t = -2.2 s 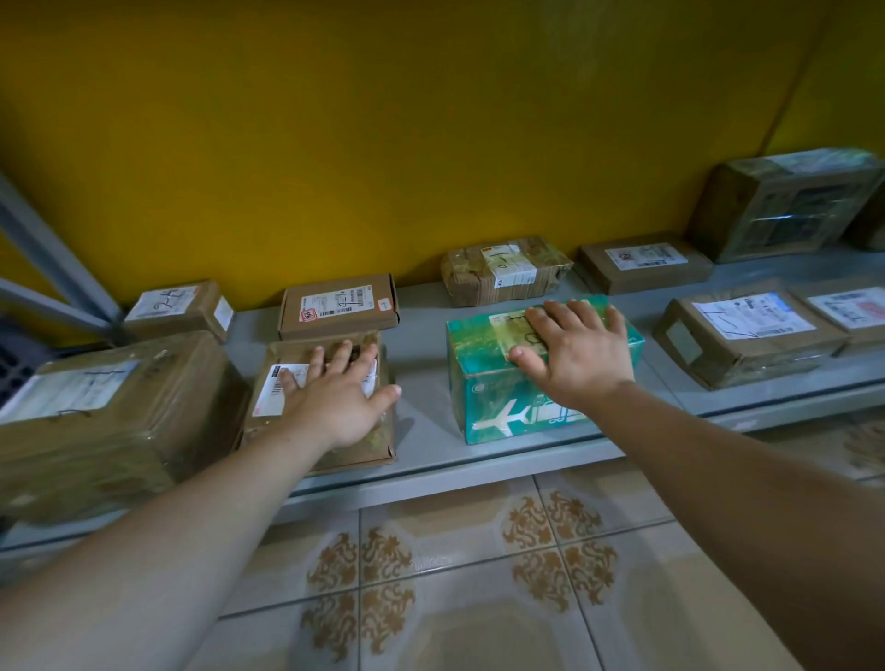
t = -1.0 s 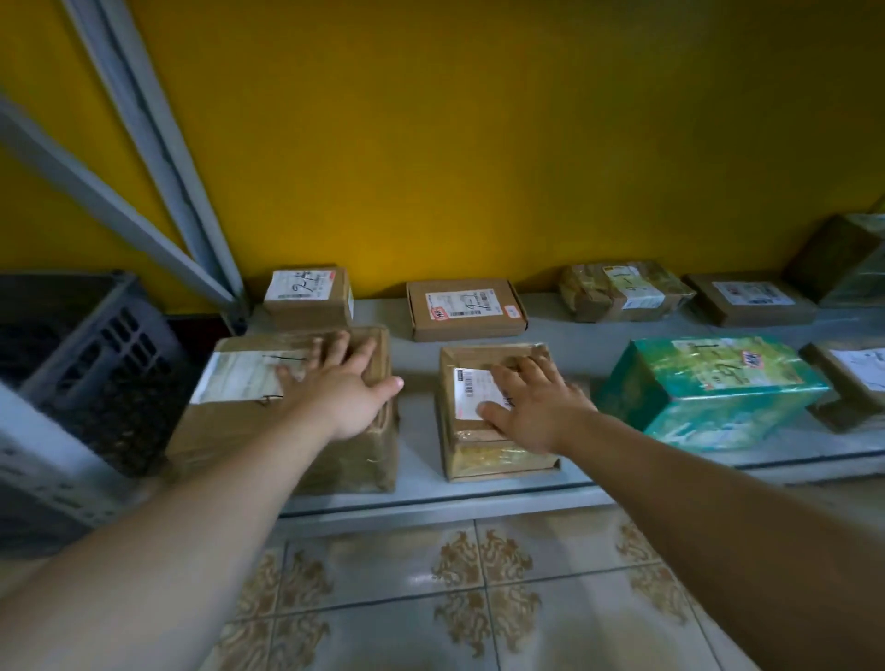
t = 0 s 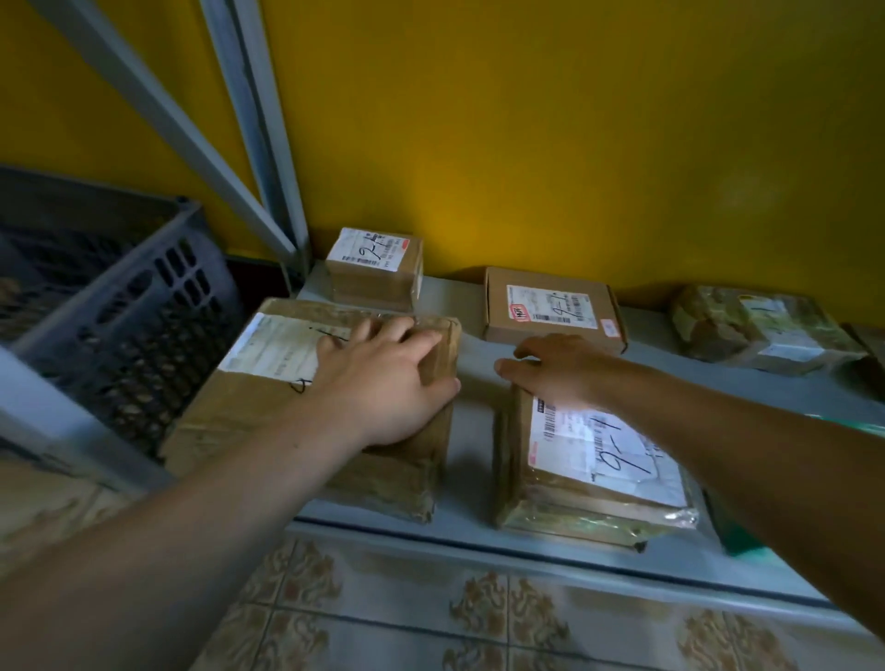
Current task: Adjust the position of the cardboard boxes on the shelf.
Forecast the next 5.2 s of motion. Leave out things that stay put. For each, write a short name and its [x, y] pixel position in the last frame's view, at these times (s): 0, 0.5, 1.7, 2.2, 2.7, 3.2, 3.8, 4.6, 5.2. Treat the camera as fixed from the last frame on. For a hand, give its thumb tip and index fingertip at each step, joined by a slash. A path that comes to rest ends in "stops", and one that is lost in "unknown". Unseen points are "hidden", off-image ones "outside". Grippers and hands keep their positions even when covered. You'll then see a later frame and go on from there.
small parcel wrapped in yellowish tape: [761, 329] [761, 329] [761, 329] [761, 329] [761, 329] [761, 329] [750, 325] [734, 322] [750, 342]
left hand: [461, 373]/[441, 319] [406, 328]/[369, 288] [401, 326]/[367, 285] [405, 324]/[364, 288] [402, 325]/[363, 288] [433, 325]/[399, 290] [674, 443]/[634, 365] [673, 416]/[602, 349] [666, 415]/[604, 347]
right hand: [494, 359]/[511, 352] [418, 268]/[440, 247] [372, 282]/[386, 241] [497, 294]/[513, 256] [507, 321]/[520, 283] [578, 317]/[594, 286] [703, 340]/[723, 307] [699, 348]/[706, 305] [715, 339]/[714, 302]

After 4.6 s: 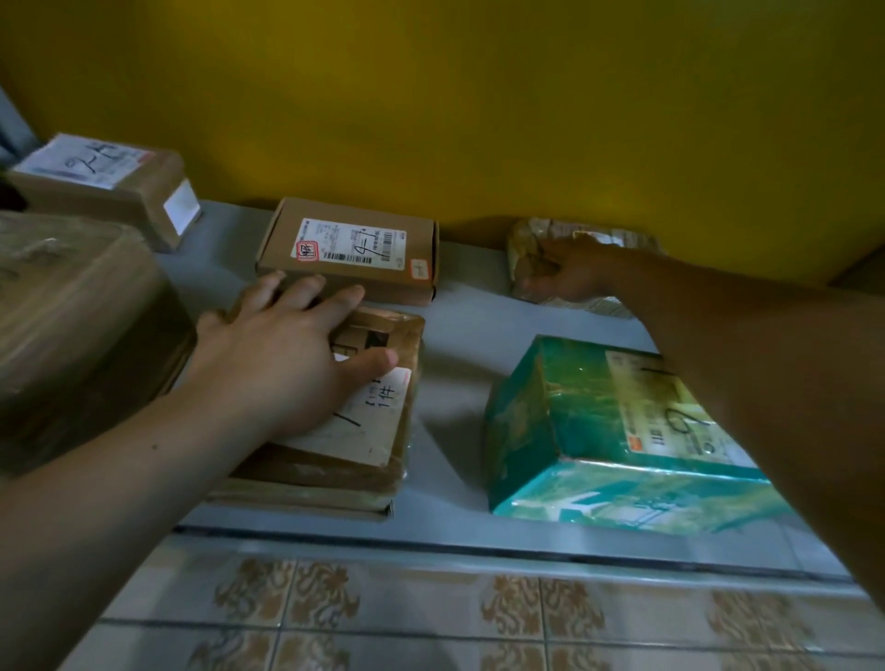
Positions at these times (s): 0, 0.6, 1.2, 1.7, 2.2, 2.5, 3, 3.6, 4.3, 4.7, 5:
cardboard box with blue-and-white label: hidden hidden hidden hidden [863, 456] [863, 456] [863, 456] [863, 456] [848, 453] [843, 457] [854, 483]
small parcel wrapped in yellowish tape: [581, 263] [586, 282] [572, 281] stops
left hand: [395, 348]/[357, 273] [393, 348]/[359, 271] [393, 342]/[362, 271] [389, 393]/[407, 297] unknown
right hand: [522, 285]/[542, 239] [529, 272]/[541, 233] [536, 274]/[552, 256] [596, 282]/[654, 236] unknown

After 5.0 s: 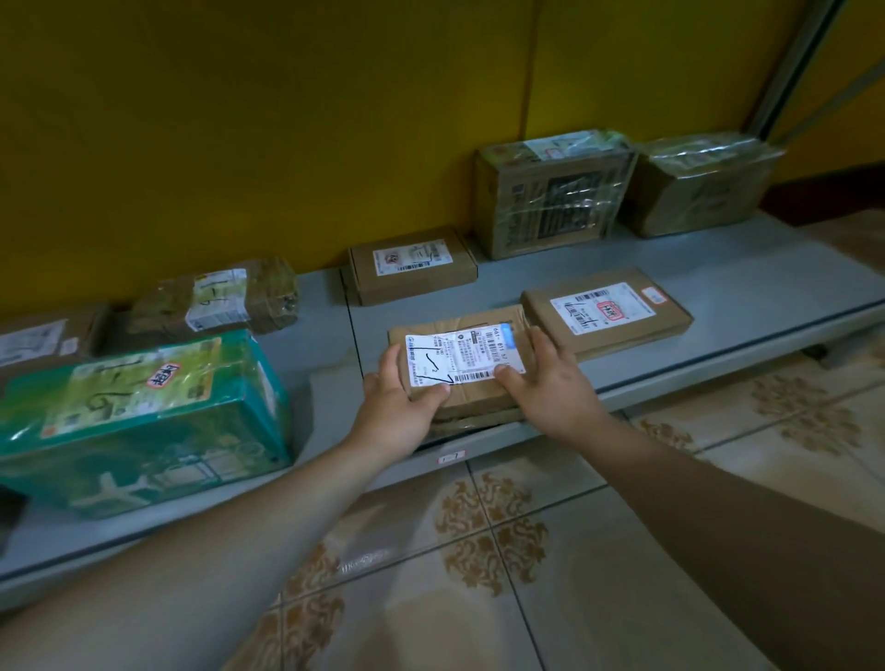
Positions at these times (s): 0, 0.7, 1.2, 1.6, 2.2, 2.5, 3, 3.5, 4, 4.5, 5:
cardboard box with blue-and-white label: [462, 368] [458, 368] [453, 368] [454, 367] [444, 371] [447, 375] [457, 374] [454, 377] [460, 387] stops
left hand: [443, 382]/[398, 336] [503, 364]/[471, 314] [503, 363]/[469, 313] [503, 363]/[471, 315] [500, 358]/[461, 305] [499, 358]/[462, 307] [496, 352]/[464, 305] [491, 346]/[452, 299] stops
right hand: [495, 361]/[531, 319] [569, 305]/[591, 277] [566, 342]/[583, 313] [571, 340]/[588, 316] [571, 331]/[581, 298] [573, 331]/[582, 301] [565, 330]/[583, 312] [541, 330]/[547, 292] [445, 267]/[452, 236] [428, 291]/[421, 261] [429, 291]/[422, 263]

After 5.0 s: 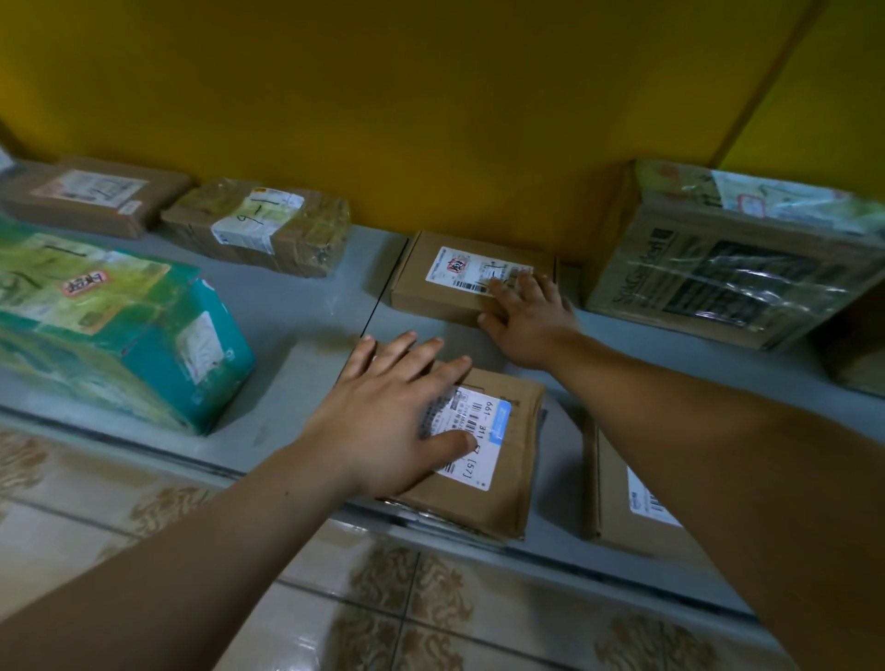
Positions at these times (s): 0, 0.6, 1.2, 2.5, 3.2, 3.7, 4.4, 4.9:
tall printed cardboard box: [740, 255] [743, 255] [714, 260] [706, 288] [725, 288] stops
tape-covered oblong cardboard box: [857, 346] [857, 346] [857, 346] [857, 346] outside outside outside outside
left hand: [473, 433]/[466, 341] [473, 432]/[469, 346] [570, 304]/[549, 243] [710, 244]/[683, 201] [828, 267]/[762, 213] [826, 268]/[763, 212] [823, 269]/[760, 216] [770, 261]/[721, 201]
right hand: [480, 312]/[494, 273] [623, 227]/[679, 185] [781, 182]/[812, 187] [801, 250]/[809, 230] outside outside outside [867, 310]/outside

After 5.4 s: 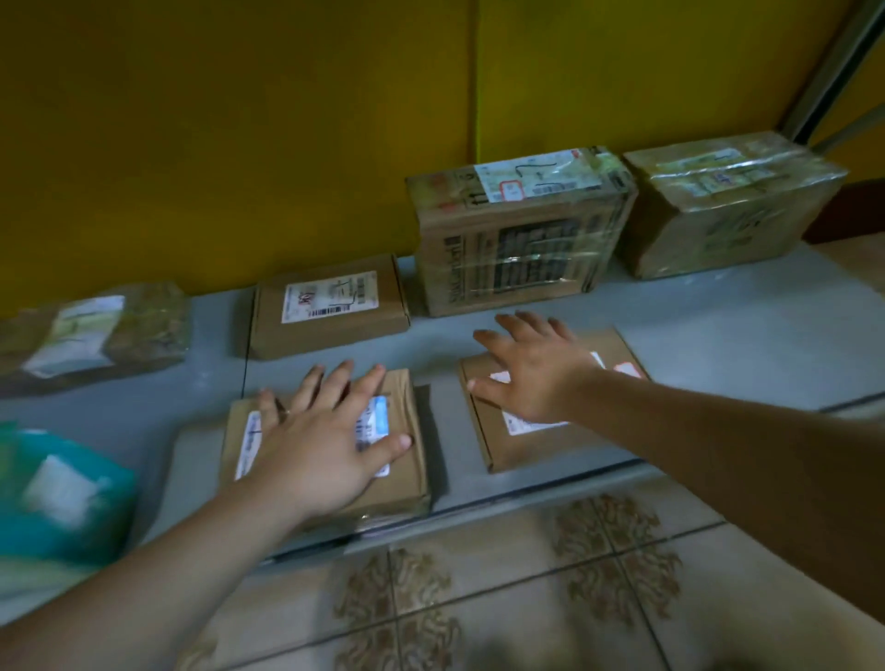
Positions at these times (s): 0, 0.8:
right hand: [468, 376]/[474, 323] [496, 452]/[544, 393]

